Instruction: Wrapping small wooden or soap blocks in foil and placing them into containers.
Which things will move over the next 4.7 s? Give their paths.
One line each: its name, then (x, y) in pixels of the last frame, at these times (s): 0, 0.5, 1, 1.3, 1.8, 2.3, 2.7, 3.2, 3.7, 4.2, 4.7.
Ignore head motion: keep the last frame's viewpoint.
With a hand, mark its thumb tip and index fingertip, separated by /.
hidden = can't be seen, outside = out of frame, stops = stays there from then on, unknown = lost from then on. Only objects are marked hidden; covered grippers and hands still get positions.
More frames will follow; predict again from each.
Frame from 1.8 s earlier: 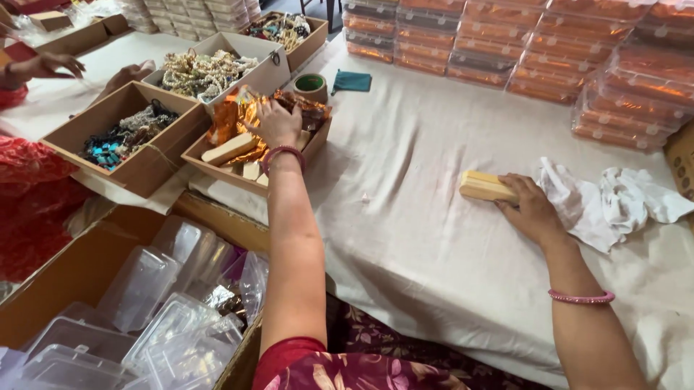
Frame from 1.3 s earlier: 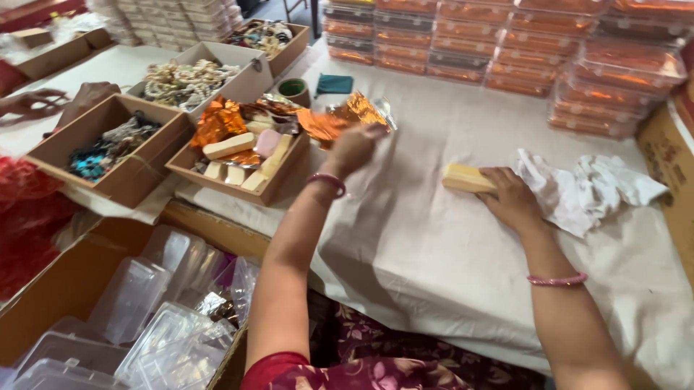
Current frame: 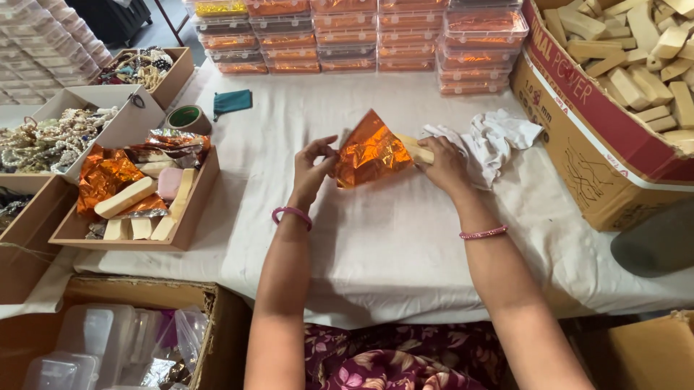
bunch of pale wooden blocks: (413, 151) (411, 151) (374, 154) (375, 174) (375, 183) (370, 182) (371, 175) hidden hidden hidden hidden
orange and silver foil sheet: (370, 154) (370, 195) (379, 180) (372, 183) (370, 179) (364, 170) (366, 170) (369, 170) (369, 171) (368, 171) (363, 172)
left hand: (334, 157)/(336, 138) (370, 195)/(371, 167) (380, 206)/(366, 147) (362, 211)/(343, 136) (366, 199)/(368, 171) (365, 202)/(370, 173) (366, 200)/(358, 180) (356, 180)/(351, 177) (358, 171)/(349, 169) (364, 173)/(357, 179) (359, 172)/(355, 177)
right hand: (415, 161)/(420, 143) (418, 164)/(421, 143) (384, 173)/(385, 147) (390, 188)/(386, 162) (388, 220)/(391, 193) (390, 208)/(388, 203) (388, 180)/(387, 172) (394, 171)/(400, 172) (392, 169)/(398, 168) (392, 170)/(398, 169) (368, 194)/(369, 181)

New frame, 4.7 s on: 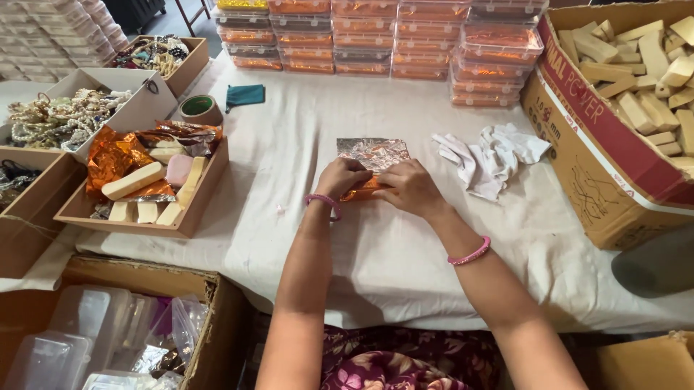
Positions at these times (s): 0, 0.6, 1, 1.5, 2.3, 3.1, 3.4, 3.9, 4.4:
orange and silver foil sheet: (373, 172) (373, 174) (374, 172) (379, 168) (380, 179) (379, 180) (379, 178) (377, 181) (389, 177)
left hand: (369, 172)/(364, 178) (355, 194)/(347, 169) (333, 176)/(328, 164) (388, 207)/(380, 168) (382, 205)/(375, 180) (378, 185)/(370, 176) (378, 183)/(371, 172) (381, 181)/(368, 174) (394, 196)/(383, 167)
right hand: (377, 195)/(379, 182) (382, 190)/(387, 179) (382, 190)/(387, 178) (388, 183)/(386, 161) (403, 165)/(398, 161) (396, 185)/(393, 175) (394, 185)/(391, 172) (395, 197)/(386, 169) (400, 194)/(391, 167)

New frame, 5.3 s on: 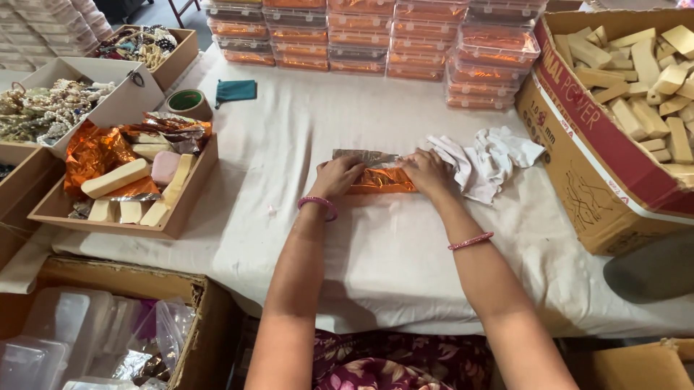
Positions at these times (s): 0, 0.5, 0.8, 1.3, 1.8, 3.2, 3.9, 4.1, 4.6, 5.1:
left hand: (362, 164)/(363, 169) (358, 164)/(361, 166) (358, 166)/(360, 170) (357, 163)/(360, 164) (359, 169)/(362, 167) (362, 171)/(335, 139) (359, 168)/(349, 171) (335, 146)/(326, 151) (365, 180)/(359, 155) (365, 172)/(365, 164)
right hand: (399, 163)/(407, 157) (389, 162)/(388, 162) (395, 157)/(403, 152) (395, 153)/(400, 147) (406, 150)/(398, 150) (388, 171)/(392, 169) (388, 171)/(395, 170) (388, 171)/(393, 169) (391, 172)/(395, 170) (395, 169)/(397, 163)

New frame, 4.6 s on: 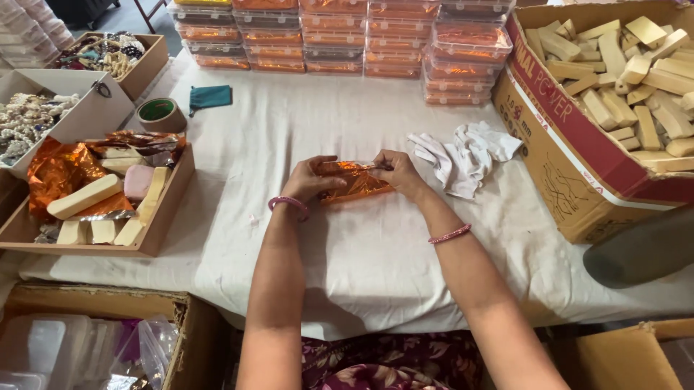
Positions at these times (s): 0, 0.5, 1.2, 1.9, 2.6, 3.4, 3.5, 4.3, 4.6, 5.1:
orange and silver foil sheet: (355, 180) (361, 178) (364, 178) (356, 179) (352, 170) (358, 162) (357, 161) (360, 161) (359, 160) (353, 164)
left hand: (343, 182)/(337, 157) (343, 174)/(343, 166) (347, 171)/(344, 168) (346, 169)/(343, 167) (330, 166)/(335, 165) (337, 167)/(344, 169) (337, 167)/(343, 170) (344, 173)/(348, 164) (342, 171)/(348, 166) (334, 188)/(335, 187)
right hand: (369, 173)/(373, 170) (373, 169)/(375, 163) (376, 170)/(375, 155) (373, 192)/(361, 167) (373, 176)/(361, 161) (376, 170)/(361, 158) (375, 169)/(361, 157) (360, 172)/(348, 155) (359, 167)/(348, 155) (350, 172)/(338, 163)

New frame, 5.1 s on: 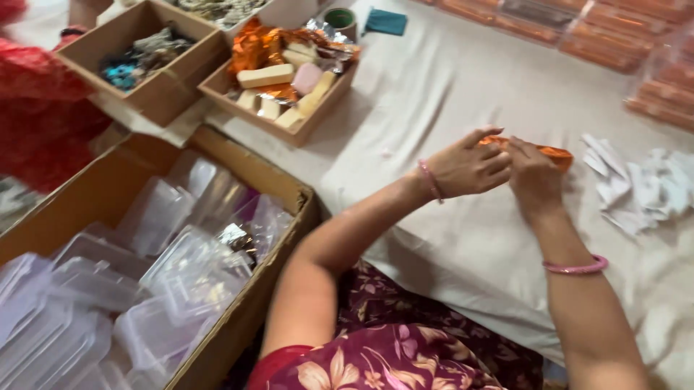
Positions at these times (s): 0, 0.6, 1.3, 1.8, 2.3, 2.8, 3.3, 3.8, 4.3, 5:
orange and silver foil sheet: (526, 153) (528, 152) (530, 154) (533, 156) (535, 154) (535, 154) (569, 152) (640, 139) (631, 139) (627, 139)
clear plastic hinged container: hidden hidden hidden (239, 257) (239, 239) (189, 193) (399, 111) (531, 180) (544, 159) (539, 168)
left hand: (497, 169)/(498, 168) (217, 316)/(216, 257) (238, 297)/(233, 242) (236, 279)/(235, 237) (250, 269)/(216, 218) (200, 200)/(151, 159) (397, 128)/(369, 74) (461, 205)/(490, 141) (521, 161)/(508, 106) (523, 176)/(498, 133)
right hand: (516, 159)/(508, 144) (515, 162)/(514, 141) (522, 159)/(515, 143) (524, 162)/(519, 144) (524, 160)/(520, 142) (525, 161)/(521, 143) (554, 160)/(557, 138) (625, 156)/(660, 138) (614, 149)/(646, 134) (611, 150)/(640, 131)

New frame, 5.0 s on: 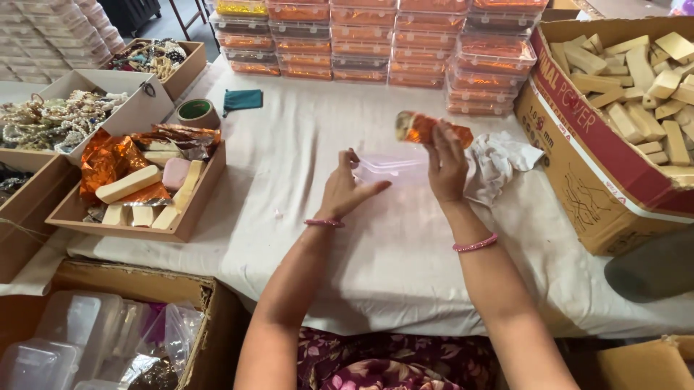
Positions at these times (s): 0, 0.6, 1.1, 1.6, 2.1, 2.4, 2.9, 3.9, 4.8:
orange and silver foil sheet: (434, 131) (457, 117) (393, 168) (395, 169) (392, 164) (393, 168) (397, 166) (395, 170) (394, 162)
clear plastic hinged container: (393, 173) (409, 167) (392, 165) (400, 165) stops
left hand: (385, 184)/(354, 159) (389, 208)/(380, 150) (372, 208)/(348, 147) (379, 167)/(368, 138) (387, 175)/(386, 160) (384, 178)/(383, 161) (384, 176)/(385, 158) (382, 161)/(378, 164) (376, 160)/(372, 164)
right hand: (430, 142)/(437, 123) (450, 130)/(465, 112) (390, 175)/(380, 163) (389, 177)/(382, 168) (401, 168)/(394, 159) (392, 171)/(391, 162) (402, 179)/(403, 157) (407, 166)/(406, 154) (407, 159)/(410, 151)

